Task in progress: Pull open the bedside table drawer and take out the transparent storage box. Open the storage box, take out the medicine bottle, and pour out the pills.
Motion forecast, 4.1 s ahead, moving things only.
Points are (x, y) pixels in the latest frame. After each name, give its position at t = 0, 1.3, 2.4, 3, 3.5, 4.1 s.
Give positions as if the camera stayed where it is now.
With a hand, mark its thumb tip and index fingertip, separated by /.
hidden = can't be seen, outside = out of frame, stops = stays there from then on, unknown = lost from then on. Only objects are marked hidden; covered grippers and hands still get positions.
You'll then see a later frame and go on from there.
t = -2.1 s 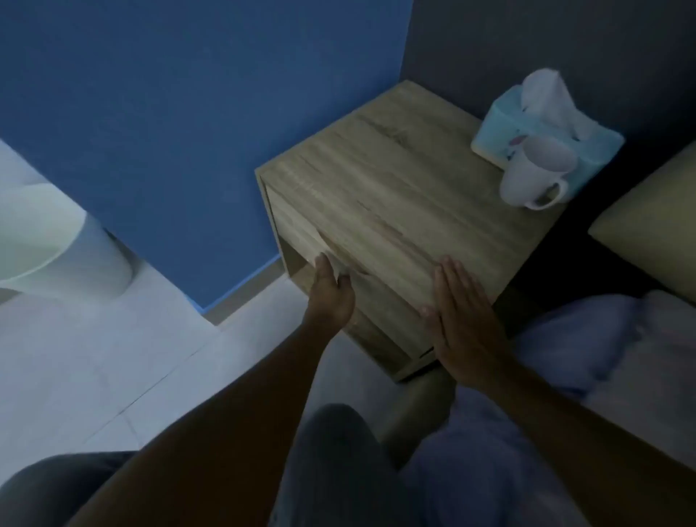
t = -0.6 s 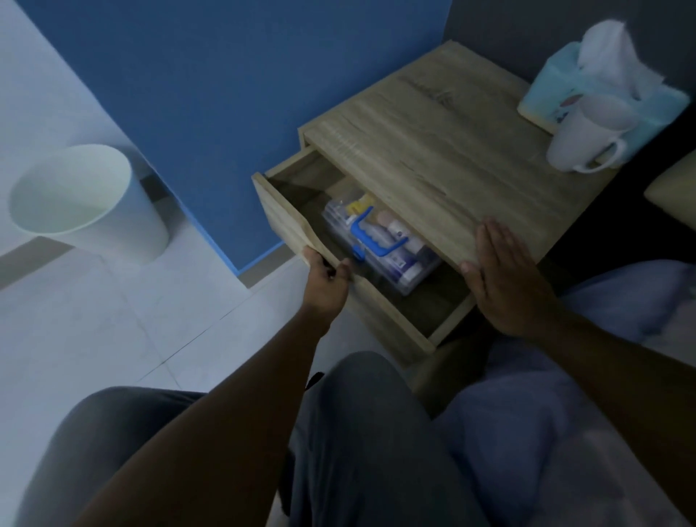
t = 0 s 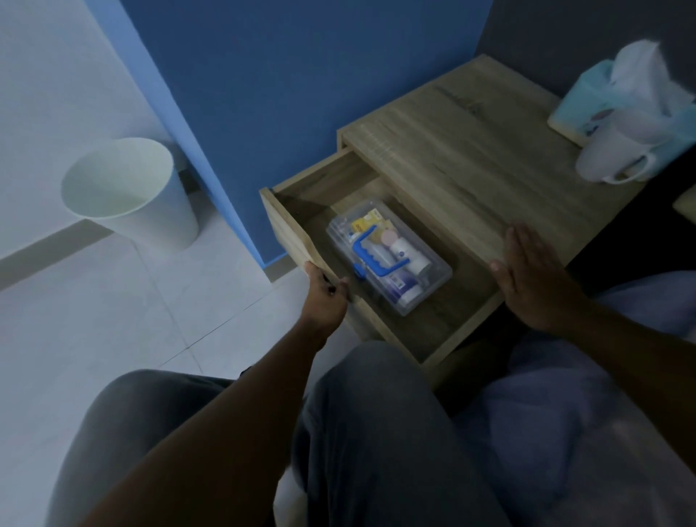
wooden drawer: (370, 266) (386, 275) stops
clear storage box with blue handle: (388, 256) (386, 257) (406, 111) (412, 112) (410, 101) (412, 98)
left hand: (347, 280)/(314, 257) (352, 233)/(336, 214) (338, 66)/(325, 68) (363, 62)/(355, 75) (374, 118)/(386, 124) (376, 125)/(384, 131)
right hand: (496, 260)/(513, 234) (429, 263)/(448, 255) (478, 97)/(486, 107) (487, 93)/(484, 113) (465, 111)/(474, 102) (439, 113)/(480, 91)

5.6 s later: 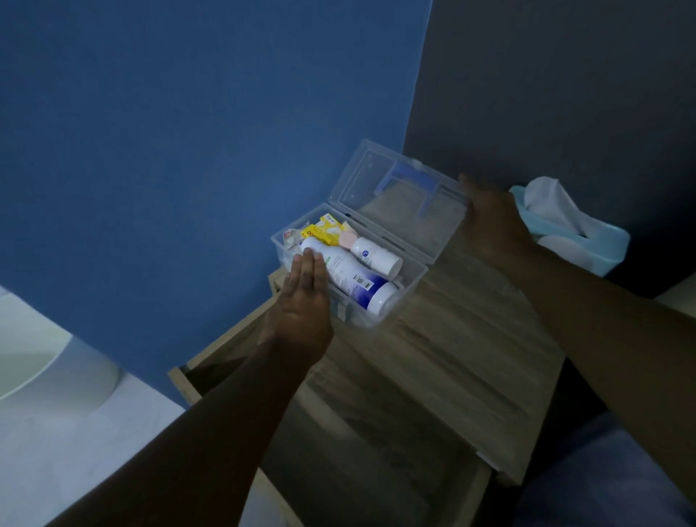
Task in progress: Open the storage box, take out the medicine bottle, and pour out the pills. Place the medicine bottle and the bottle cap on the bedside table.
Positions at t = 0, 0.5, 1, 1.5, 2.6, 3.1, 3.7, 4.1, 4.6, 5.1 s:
small clear pill bottle: hidden hidden hidden (355, 235) (496, 338) (496, 349) (464, 327) (461, 334) (453, 343) (477, 336)
pink bottle cap: (348, 238) (348, 238) (348, 237) (352, 227) (540, 345) (539, 356) (553, 295) (553, 322) (522, 369) (522, 360)
left hand: (314, 307)/(314, 249) (318, 307)/(319, 244) (324, 301)/(318, 245) (329, 310)/(319, 248) (477, 310)/(558, 343) (468, 332)/(541, 357) (448, 340)/(464, 315) (478, 350)/(457, 316) (466, 342)/(456, 331) (491, 340)/(475, 315)
right hand: (468, 209)/(463, 183) (405, 206)/(397, 176) (347, 240)/(337, 227) (355, 239)/(349, 223) (557, 337)/(496, 306) (524, 382)/(467, 302) (548, 327)/(519, 263) (533, 340)/(545, 301) (518, 372)/(524, 356) (524, 374)/(534, 353)

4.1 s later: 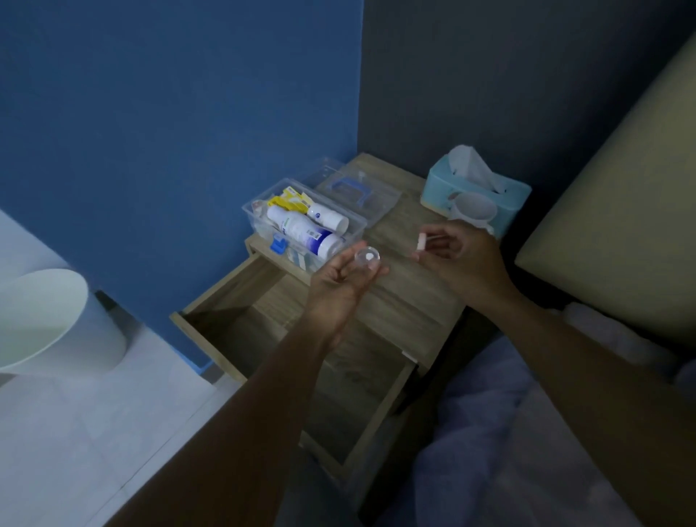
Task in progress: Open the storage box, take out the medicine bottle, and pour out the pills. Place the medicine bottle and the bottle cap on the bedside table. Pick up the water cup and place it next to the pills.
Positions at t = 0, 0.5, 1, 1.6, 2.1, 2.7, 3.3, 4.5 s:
small clear pill bottle: (368, 258) (379, 275) (401, 271) stops
pink bottle cap: (422, 242) (431, 290) (436, 287) (425, 289) stops
white mug: (473, 212) (473, 212) (473, 212) (473, 212) (473, 212) (469, 216) (458, 219) (431, 239)
left hand: (374, 265)/(367, 247) (385, 271)/(382, 267) (409, 272)/(401, 256) (404, 277)/(394, 256) (385, 287)/(376, 268) (379, 294)/(370, 268) (378, 295)/(371, 270) (370, 300)/(367, 270)
right hand: (413, 256)/(419, 230) (427, 292)/(434, 281) (436, 296)/(446, 281) (435, 297)/(436, 283) (428, 290)/(442, 276) (457, 216)/(504, 191) (437, 216)/(478, 201) (411, 252)/(453, 205)

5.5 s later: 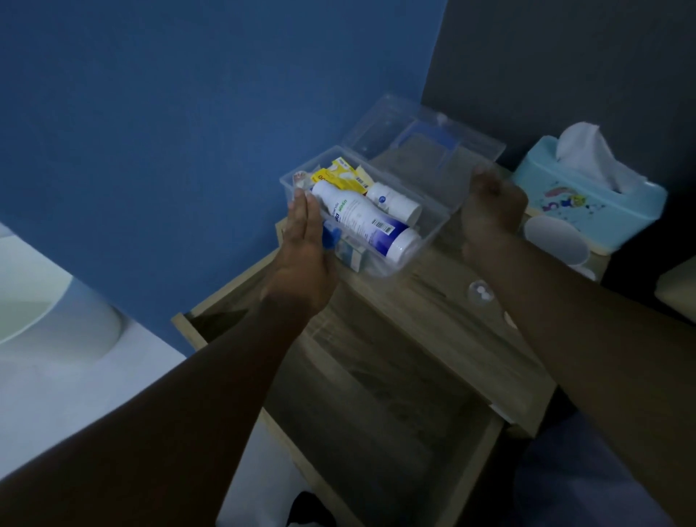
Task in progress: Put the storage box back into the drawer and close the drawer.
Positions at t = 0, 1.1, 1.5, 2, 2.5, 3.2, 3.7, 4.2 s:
clear storage box with blue handle: (364, 211) (364, 204) (364, 205) (365, 204) (366, 203) (361, 206) (364, 206) (355, 266)
left hand: (322, 254)/(308, 195) (333, 245)/(316, 232) (329, 231)/(310, 218) (334, 225)/(323, 214) (341, 252)/(326, 215) (307, 178)/(269, 168) (302, 167)/(293, 175) (272, 211)/(262, 234)
right hand: (483, 163)/(473, 178) (392, 246)/(397, 223) (391, 251)/(394, 222) (391, 253)/(394, 221) (391, 252)/(393, 221) (415, 200)/(442, 179) (425, 198)/(436, 197) (441, 261)/(470, 240)

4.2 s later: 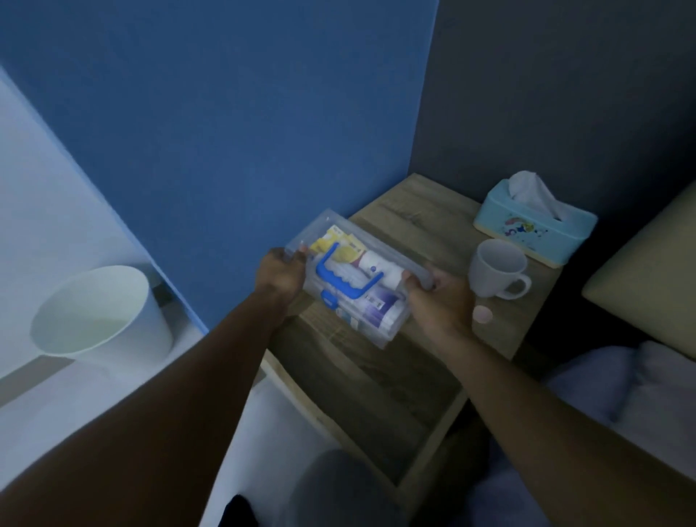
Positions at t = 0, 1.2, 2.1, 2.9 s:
wooden drawer: (364, 380) (364, 380) (340, 382) (353, 360)
clear storage box with blue handle: (356, 276) (352, 358) stops
left hand: (302, 241)/(294, 257) (315, 330)/(300, 332) (297, 386)/(256, 354) (337, 352)/(312, 336)
right hand: (409, 269)/(432, 257) (387, 363)/(409, 351) (436, 367)/(436, 336) (437, 354)/(440, 326)

